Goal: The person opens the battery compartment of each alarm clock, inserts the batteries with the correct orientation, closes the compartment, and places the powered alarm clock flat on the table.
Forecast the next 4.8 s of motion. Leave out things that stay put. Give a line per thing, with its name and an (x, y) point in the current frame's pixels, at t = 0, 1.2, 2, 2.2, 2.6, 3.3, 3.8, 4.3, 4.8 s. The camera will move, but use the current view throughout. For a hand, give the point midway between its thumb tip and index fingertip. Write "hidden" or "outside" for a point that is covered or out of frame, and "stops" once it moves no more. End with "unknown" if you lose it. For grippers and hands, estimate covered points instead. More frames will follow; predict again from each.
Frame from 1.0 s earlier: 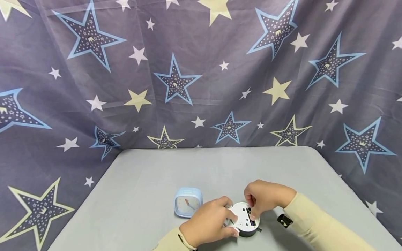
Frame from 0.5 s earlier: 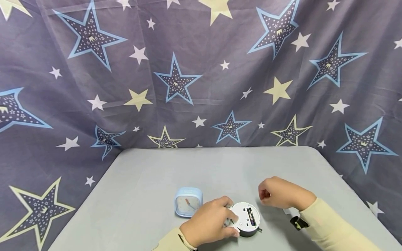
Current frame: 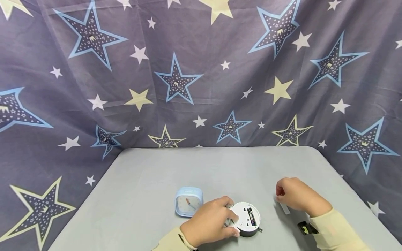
round black alarm clock with white back: (245, 219) (244, 219) (244, 213) stops
small white battery cover: (285, 208) (275, 206) (256, 204) (254, 205) (252, 208) stops
left hand: (232, 225) (232, 225) (233, 220) (232, 218) stops
right hand: (271, 197) (267, 201) (251, 199) (250, 200) (247, 201) stops

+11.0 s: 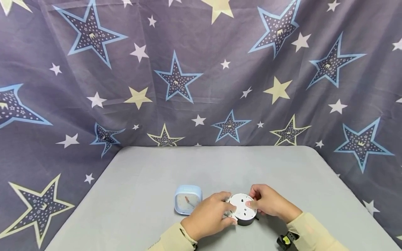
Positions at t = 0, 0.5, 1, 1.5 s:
left hand: (231, 214) (231, 214) (219, 209) (220, 207)
right hand: (243, 201) (243, 202) (243, 202) (250, 196)

